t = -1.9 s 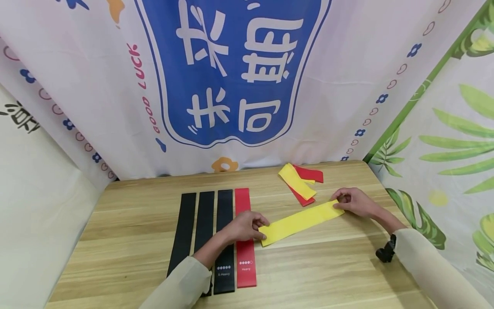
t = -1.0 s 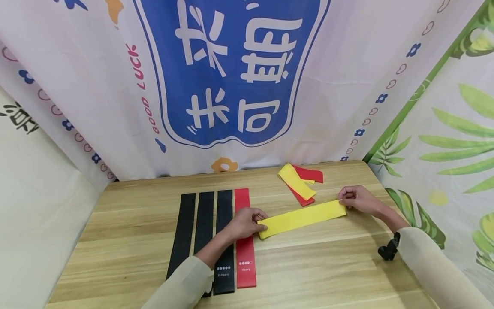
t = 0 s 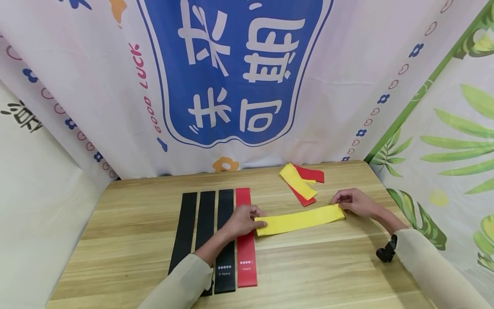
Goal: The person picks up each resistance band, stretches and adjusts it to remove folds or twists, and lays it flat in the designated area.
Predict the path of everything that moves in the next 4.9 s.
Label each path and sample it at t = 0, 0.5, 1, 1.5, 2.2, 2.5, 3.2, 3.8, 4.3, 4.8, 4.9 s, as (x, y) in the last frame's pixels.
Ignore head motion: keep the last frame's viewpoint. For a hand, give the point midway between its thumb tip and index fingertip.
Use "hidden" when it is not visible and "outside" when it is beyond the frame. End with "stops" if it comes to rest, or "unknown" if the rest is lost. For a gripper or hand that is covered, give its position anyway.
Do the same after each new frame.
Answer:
right hand: (328, 205) (325, 207) (327, 207) (330, 205) (326, 206) (322, 208) (319, 211) (328, 206) stops

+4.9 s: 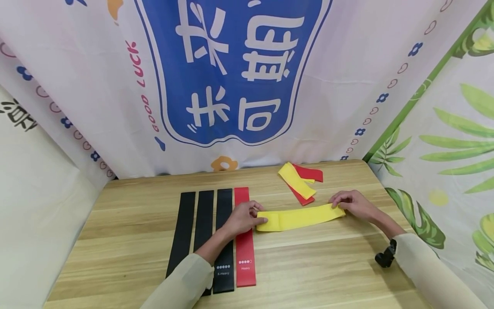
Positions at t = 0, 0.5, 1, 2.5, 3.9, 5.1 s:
yellow resistance band: (301, 219) (299, 219) (299, 217) (286, 214) (267, 220) (261, 229)
left hand: (258, 215) (256, 216) (252, 214) (249, 239) (258, 266) (260, 273)
right hand: (327, 205) (328, 207) (329, 205) (311, 182) (268, 174) (250, 185)

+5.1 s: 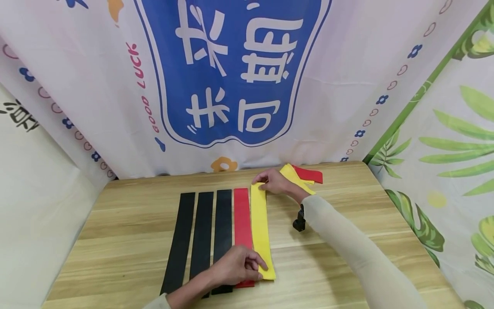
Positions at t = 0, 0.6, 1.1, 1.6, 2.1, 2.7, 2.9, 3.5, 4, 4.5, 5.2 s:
left hand: (258, 274) (259, 279) (258, 281) (257, 279) (258, 257) (259, 223) (260, 214) (274, 199) (288, 205) (296, 205) (297, 205)
right hand: (249, 186) (249, 188) (248, 190) (250, 188) (261, 182) (285, 178) (293, 177) (308, 179) (313, 176) stops

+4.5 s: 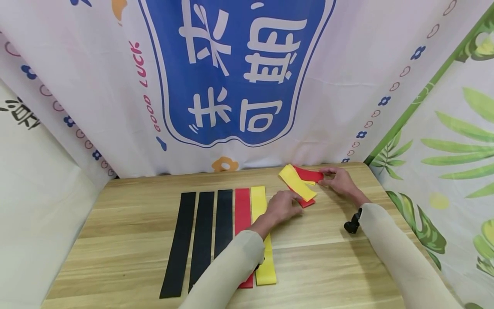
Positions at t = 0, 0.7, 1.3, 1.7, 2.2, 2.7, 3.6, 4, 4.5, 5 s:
red resistance band: (306, 174) (305, 175) (304, 175) (304, 175) (304, 175) (304, 174) (306, 177) (308, 184) (317, 190) (326, 192)
yellow resistance band: (293, 179) (293, 179) (293, 179) (293, 179) (292, 180) (289, 178) (289, 180) (291, 183) (299, 186) (303, 185)
left hand: (297, 205) (298, 206) (298, 205) (297, 204) (297, 201) (292, 195) (284, 194) (286, 205) stops
right hand: (312, 176) (312, 177) (313, 178) (312, 179) (313, 180) (316, 178) (323, 178) (329, 180) (338, 182) (346, 186)

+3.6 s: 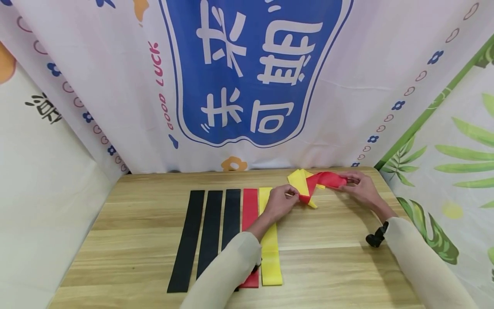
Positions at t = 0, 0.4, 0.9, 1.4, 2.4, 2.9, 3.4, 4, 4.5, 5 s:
red resistance band: (316, 179) (319, 186) (328, 192) (337, 195) (337, 196) (336, 196) (336, 193) (338, 199) (335, 203) (328, 201)
yellow resistance band: (300, 181) (302, 184) (309, 188) (312, 188) (310, 184) (316, 189) stops
left hand: (292, 196) (294, 207) (296, 206) (297, 207) (294, 200) (295, 203) (294, 204) (296, 206) (293, 217) (289, 227)
right hand: (332, 181) (338, 183) (347, 186) (356, 190) (358, 193) (360, 194) (362, 194) (365, 194) (361, 190) (353, 184)

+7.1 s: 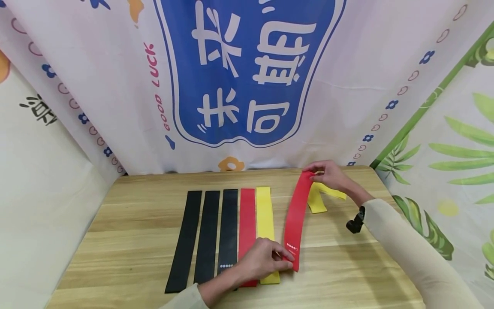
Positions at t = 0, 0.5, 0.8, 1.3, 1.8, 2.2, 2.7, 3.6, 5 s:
red resistance band: (296, 217) (292, 222) (291, 225) (286, 228) (284, 229) (284, 230) (285, 232) (284, 232) (286, 236)
left hand: (287, 264) (289, 272) (290, 274) (289, 277) (287, 278) (286, 273) (286, 277) (283, 276) (283, 221)
right hand: (300, 175) (290, 178) (286, 179) (278, 182) (273, 185) (272, 187) (271, 188) (270, 189) (308, 182)

